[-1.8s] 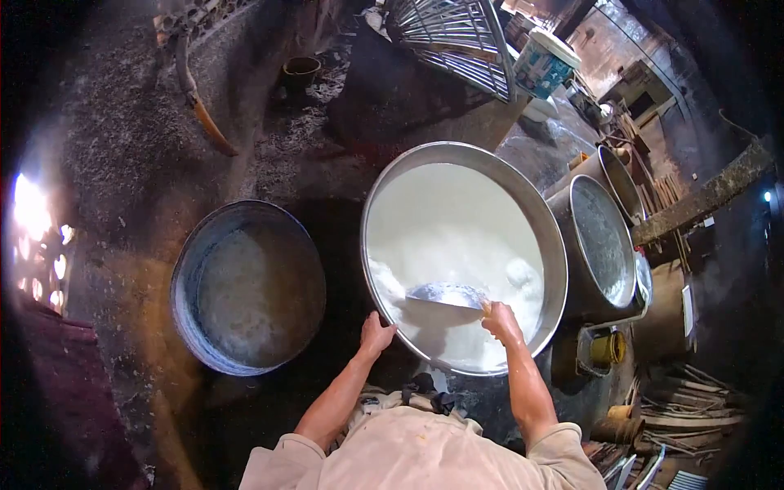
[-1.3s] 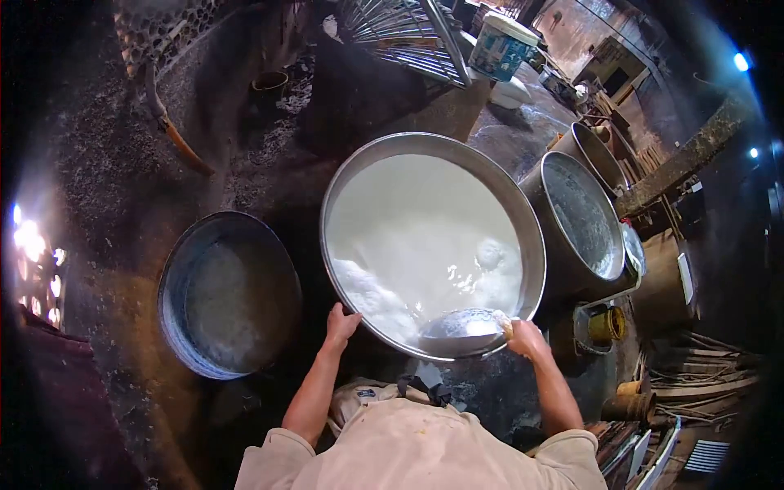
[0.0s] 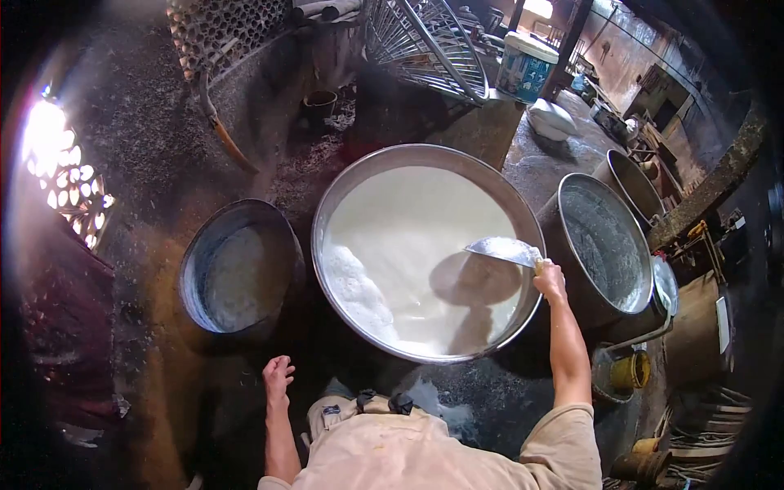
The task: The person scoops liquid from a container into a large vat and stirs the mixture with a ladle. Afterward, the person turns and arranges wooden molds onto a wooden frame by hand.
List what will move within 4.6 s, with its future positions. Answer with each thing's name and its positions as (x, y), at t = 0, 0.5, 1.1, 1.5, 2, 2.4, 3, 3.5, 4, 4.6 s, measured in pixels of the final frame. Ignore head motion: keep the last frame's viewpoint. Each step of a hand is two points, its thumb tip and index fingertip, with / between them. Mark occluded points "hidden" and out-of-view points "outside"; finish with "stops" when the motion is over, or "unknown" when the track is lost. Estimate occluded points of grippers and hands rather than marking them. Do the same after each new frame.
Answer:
metal ladle with wooden handle: (505, 251) (481, 288) (422, 311) (383, 272) (349, 251) (364, 285) (430, 334) (487, 341) (369, 256) (306, 296)
left hand: (284, 358)/(287, 357) (291, 327)/(293, 327) (278, 313)/(280, 313) (258, 311)/(262, 312) (244, 323)/(247, 324) (261, 324)/(265, 325) (298, 329)/(302, 329) (306, 309)/(308, 309) (271, 302)/(274, 303) (217, 347)/(220, 348)
right hand: (542, 275)/(544, 267) (519, 321)/(520, 318) (442, 360)/(448, 354) (390, 326)/(397, 321) (371, 286)/(377, 287) (400, 313)/(405, 309) (479, 351)/(481, 344) (554, 354)/(550, 336) (432, 281)/(426, 238) (322, 294)/(316, 292)

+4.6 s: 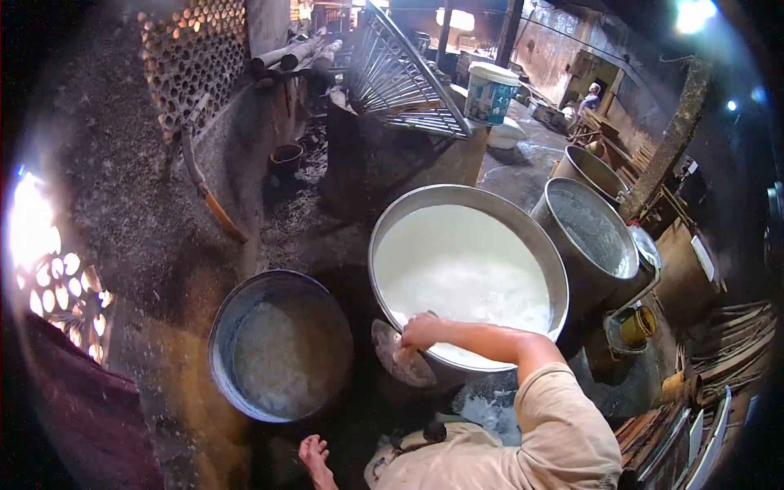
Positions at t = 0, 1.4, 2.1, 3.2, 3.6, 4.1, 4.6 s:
reddish-brown wooden mold: hidden (668, 469) (670, 468) outside outside outside outside
left hand: (313, 437)/(314, 437) (647, 446)/(641, 439) (688, 403)/(683, 408) (662, 439)/(655, 442) (683, 449)/(675, 455) (681, 458)/(674, 461) outside
right hand: (419, 346)/(411, 346) outside outside unknown

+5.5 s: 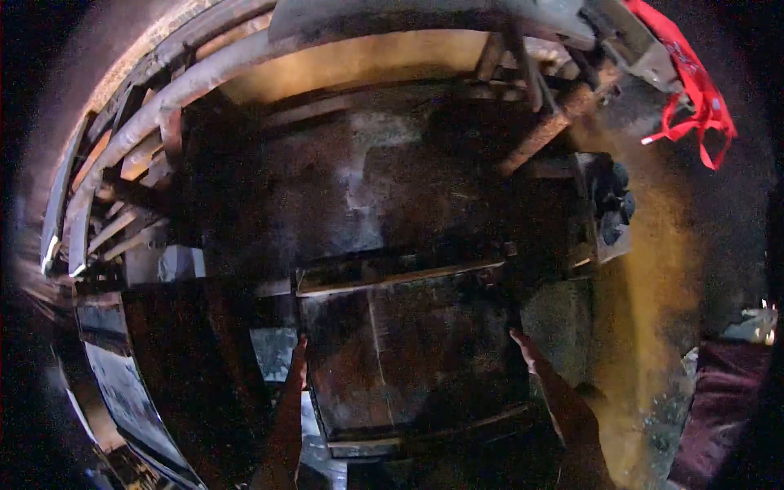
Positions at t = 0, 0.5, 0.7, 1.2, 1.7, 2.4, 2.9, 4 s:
reddish-brown wooden mold: (410, 353) (407, 345) (386, 356) (337, 394) (337, 394) hidden hidden hidden
white-stained wooden mold: (125, 392) (125, 392) (125, 392) (129, 414) (125, 410) (155, 417) (153, 403) (331, 427)
left hand: (306, 337)/(308, 344) (310, 337)/(312, 338) (286, 396)/(291, 390) (145, 461)/(144, 449) (120, 450)/(117, 438) outside (134, 420)/(143, 416) (231, 419)/(230, 406)
right hand: (513, 334)/(513, 328) (510, 332)/(519, 322) (485, 347)/(502, 329) (208, 474)/(216, 450) (240, 477)/(227, 458) (202, 409)/(219, 385) (156, 354)/(169, 352) (486, 401)/(461, 385)

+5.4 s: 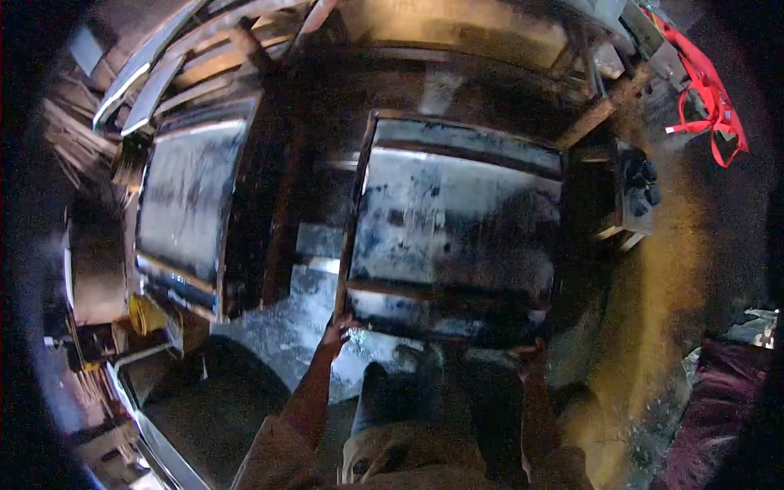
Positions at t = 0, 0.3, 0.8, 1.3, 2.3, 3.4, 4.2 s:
white-stained wooden mold: (456, 229) (451, 243) (448, 249) (445, 232) (442, 209) stops
white-stained wooden mold: (191, 205) (191, 205) (191, 205) (191, 205) (186, 205) (183, 198) (210, 199)
left hand: (346, 319)/(346, 314) (347, 313)/(347, 312) (341, 309)/(345, 310) (363, 312)/(356, 295) (139, 263)/(138, 259) (161, 280)/(156, 291) (167, 288)/(168, 283)
right hand: (545, 345)/(528, 349) (544, 337)/(533, 342) (542, 342)/(544, 335) (539, 322)/(542, 320) (259, 281)/(264, 290) (242, 259)/(258, 260) (295, 252)/(296, 259)

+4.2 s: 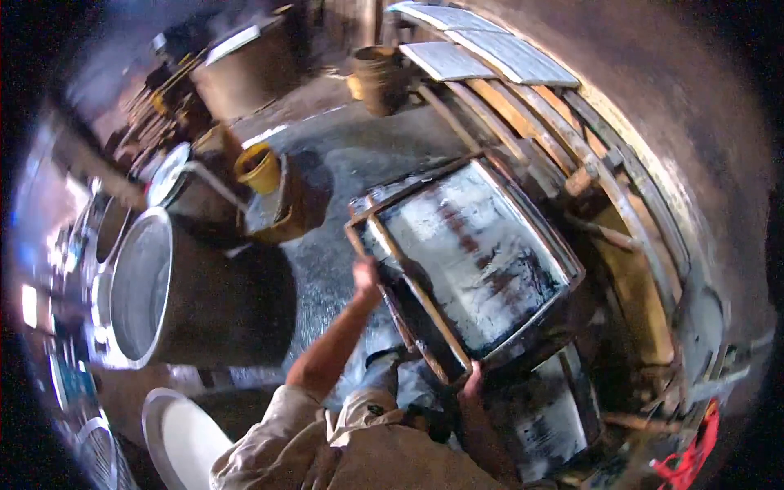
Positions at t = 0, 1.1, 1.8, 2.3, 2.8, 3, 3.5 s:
white-stained wooden mold: (466, 260) (473, 263) (538, 400) (548, 415) (550, 415) (543, 421) (537, 425)
left hand: (363, 256)/(369, 256) (435, 193)/(431, 198) (507, 347)/(501, 340) (528, 361)/(521, 357) (447, 394)/(446, 391) (464, 402)/(460, 404) (455, 412)/(452, 411)
right hand: (474, 360)/(466, 360) (519, 337)/(515, 335) (555, 457)/(550, 457) (549, 479)/(539, 482) outside outside outside

